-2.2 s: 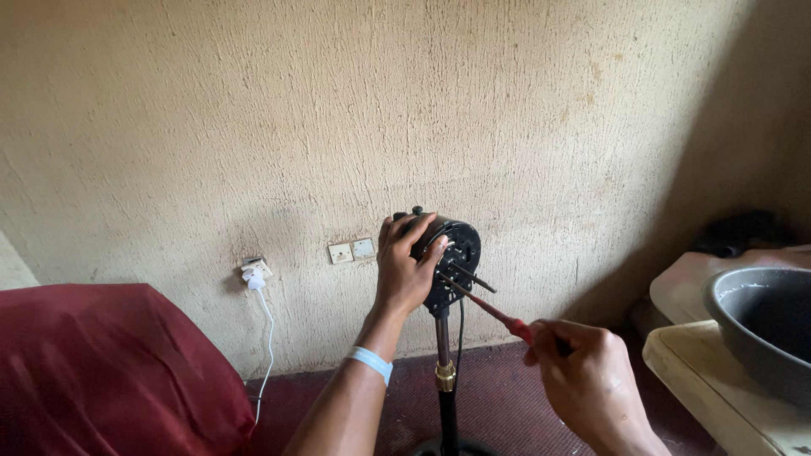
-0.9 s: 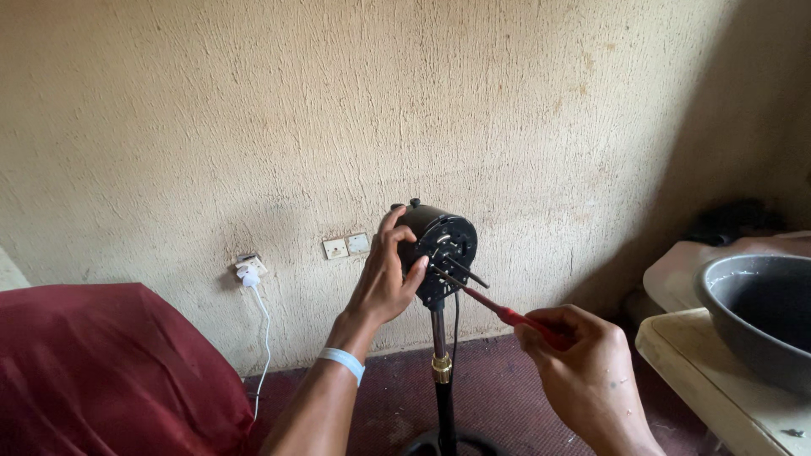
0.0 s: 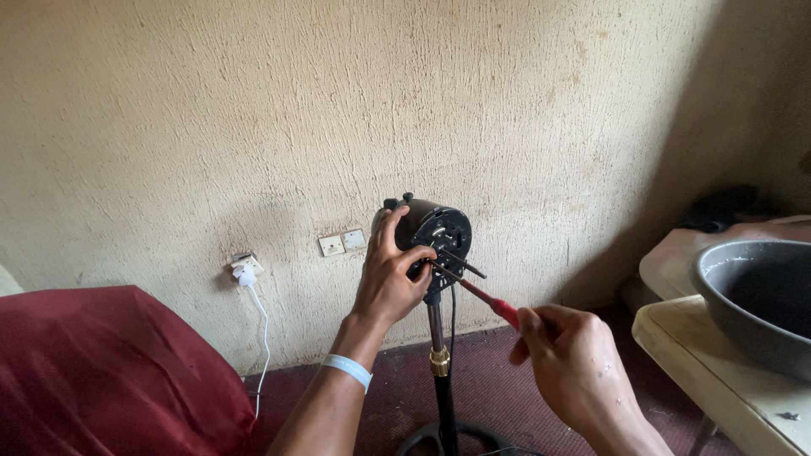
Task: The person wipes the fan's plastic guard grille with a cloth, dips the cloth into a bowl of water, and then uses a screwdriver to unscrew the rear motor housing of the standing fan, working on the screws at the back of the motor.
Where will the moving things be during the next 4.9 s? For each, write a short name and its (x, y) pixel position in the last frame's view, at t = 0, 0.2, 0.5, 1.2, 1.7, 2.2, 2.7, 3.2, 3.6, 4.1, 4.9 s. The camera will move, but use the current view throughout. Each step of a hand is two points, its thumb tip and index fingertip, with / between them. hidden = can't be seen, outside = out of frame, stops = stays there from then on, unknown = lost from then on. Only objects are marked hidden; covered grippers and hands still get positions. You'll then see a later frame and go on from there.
red-handled screwdriver: (494, 304) (495, 302) (498, 301) (503, 300) (516, 300) (687, 304) outside outside outside (747, 347) (534, 328)
small metal screw: (431, 262) (432, 262) (433, 263) (432, 262) (442, 260) (582, 250) (800, 380) (810, 428) (807, 426) (804, 422) (799, 413)
left hand: (429, 268)/(431, 259) (426, 267)/(433, 256) (426, 267)/(431, 260) (430, 267)/(425, 263) (439, 266)/(434, 265) (571, 250)/(571, 247) (798, 382)/(791, 374) outside/(804, 420) (794, 412)/(792, 410) (683, 344)/(696, 336) (441, 239)/(440, 194)
right hand: (521, 319)/(517, 332) (511, 323)/(521, 306) (521, 316)/(519, 300) (526, 308)/(523, 316) (543, 307)/(535, 314) (744, 326)/(715, 319) outside outside outside outside/(793, 372) (553, 353)/(552, 333)

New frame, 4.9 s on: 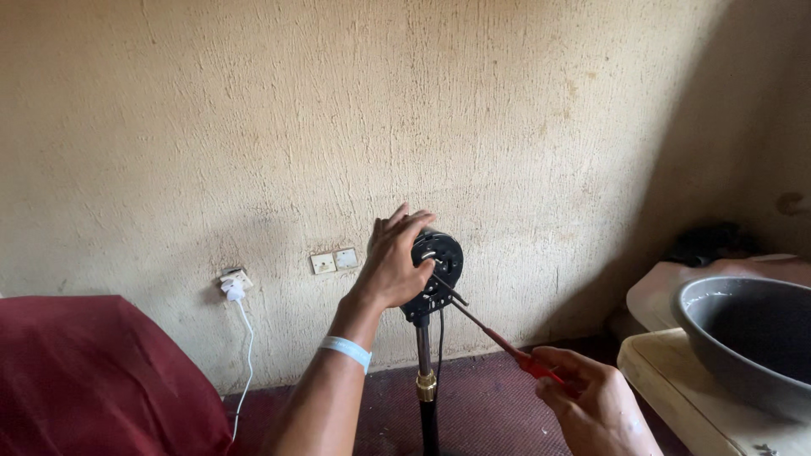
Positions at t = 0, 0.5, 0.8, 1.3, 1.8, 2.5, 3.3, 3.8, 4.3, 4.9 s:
red-handled screwdriver: (514, 353) (514, 345) (501, 353) (486, 343) (484, 344) (486, 345) (487, 335) stops
left hand: (428, 262)/(430, 218) (424, 259)/(434, 229) (425, 257)/(433, 227) (428, 255)/(432, 227) (426, 254)/(431, 228) (425, 254)/(430, 227) (426, 252)/(403, 210) (426, 258)/(413, 220) stops
right hand: (532, 379)/(531, 359) (531, 369)/(530, 355) (517, 376)/(516, 364) (502, 369)/(500, 351) (500, 367)/(498, 350) (500, 365)/(499, 351) (521, 346)/(504, 351) (503, 348)/(495, 350) (504, 363)/(492, 333) (501, 341)/(497, 346)

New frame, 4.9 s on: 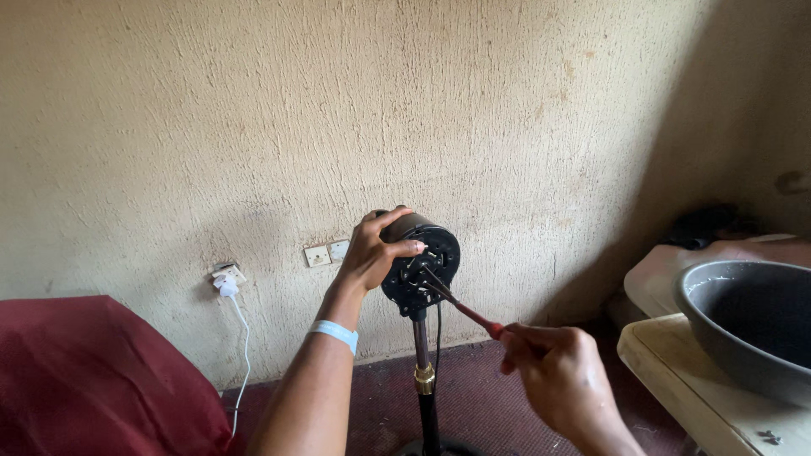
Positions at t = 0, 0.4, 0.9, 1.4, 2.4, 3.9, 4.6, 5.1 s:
right hand: (502, 334)/(497, 338) (500, 340)/(509, 308) (503, 330)/(508, 349) (498, 335)/(512, 351) (495, 340)/(498, 318) (506, 331)/(510, 337) (504, 346)/(502, 326) (502, 335)/(506, 355)

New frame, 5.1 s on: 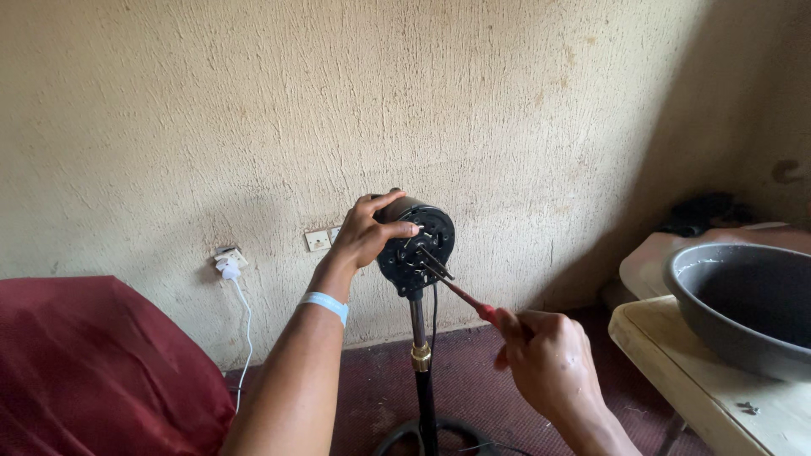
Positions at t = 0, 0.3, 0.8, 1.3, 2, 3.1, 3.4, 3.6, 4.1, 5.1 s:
red-handled screwdriver: (480, 307) (483, 298) (486, 302) (483, 300) (481, 304) (484, 294) (486, 290) (487, 291) (484, 296) (496, 299)
left hand: (415, 233)/(405, 195) (415, 234)/(406, 195) (416, 234)/(407, 197) (415, 235)/(407, 196) (416, 234)/(408, 196) (424, 271)/(423, 256) (423, 269)/(423, 258) (424, 268)/(423, 259) (425, 269)/(423, 260) (433, 268)/(425, 268)
right hand: (496, 310)/(500, 330) (488, 309)/(508, 290) (495, 318)/(507, 299) (495, 313)/(501, 303) (498, 315)/(502, 318) (490, 314)/(499, 296) (501, 303)/(504, 300) (510, 299)/(503, 297) (502, 299)/(494, 298) (520, 308)/(512, 303)

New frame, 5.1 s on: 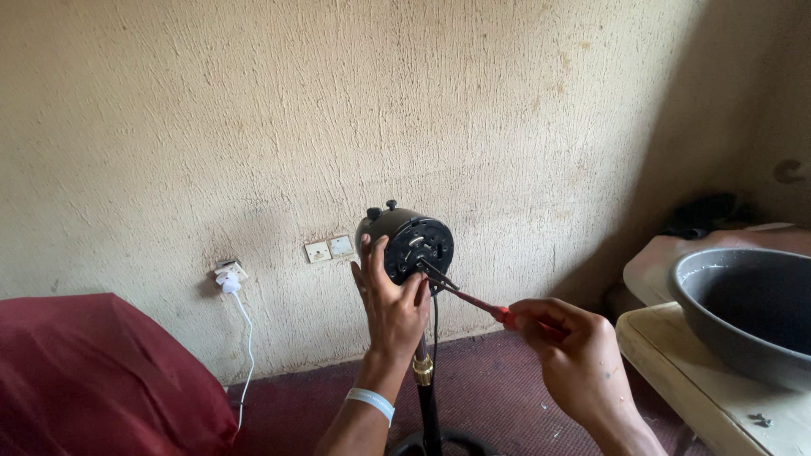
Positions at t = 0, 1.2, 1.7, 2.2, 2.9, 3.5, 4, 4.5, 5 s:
red-handled screwdriver: (494, 312) (487, 317) (485, 320) (487, 326) (413, 312) (401, 299) (395, 306) (390, 305) (383, 307)
left hand: (430, 279)/(422, 280) (417, 286)/(407, 255) (410, 274)/(401, 215) (402, 273)/(382, 233) (410, 249)/(419, 258) (407, 222)/(406, 239) (408, 226)/(404, 240) stops
right hand: (519, 320)/(511, 315) (510, 322)/(503, 330) (508, 326)/(503, 333) (505, 333)/(501, 333) (449, 306)/(445, 311) (426, 280)/(426, 279) (422, 278)/(425, 280) (424, 277)/(427, 275) (418, 280)/(424, 276)

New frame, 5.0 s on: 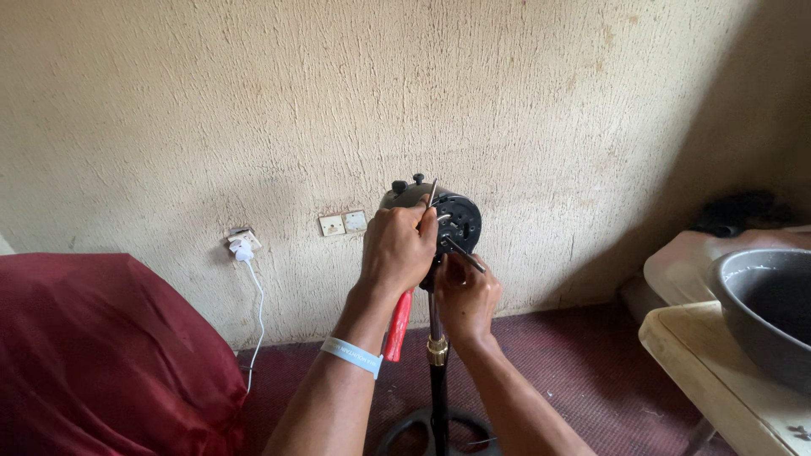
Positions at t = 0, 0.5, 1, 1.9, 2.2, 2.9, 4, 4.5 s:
red-handled screwdriver: (408, 286) (418, 286) (489, 314) (515, 317) (511, 317) (510, 320) (515, 315) (503, 327)
left hand: (435, 207)/(431, 216) (430, 209)/(434, 230) (456, 251)/(466, 280) (437, 237)/(445, 187) (436, 236)/(444, 185) (436, 235)/(444, 185) (437, 236)/(445, 187) (437, 238)/(439, 211)
right hand: (443, 261)/(450, 257) (452, 280)/(450, 268) (511, 346)/(489, 323) (532, 350)/(522, 330) (527, 353)/(516, 333) (526, 354)/(517, 330) (529, 337)/(542, 323) (530, 327)/(505, 343)

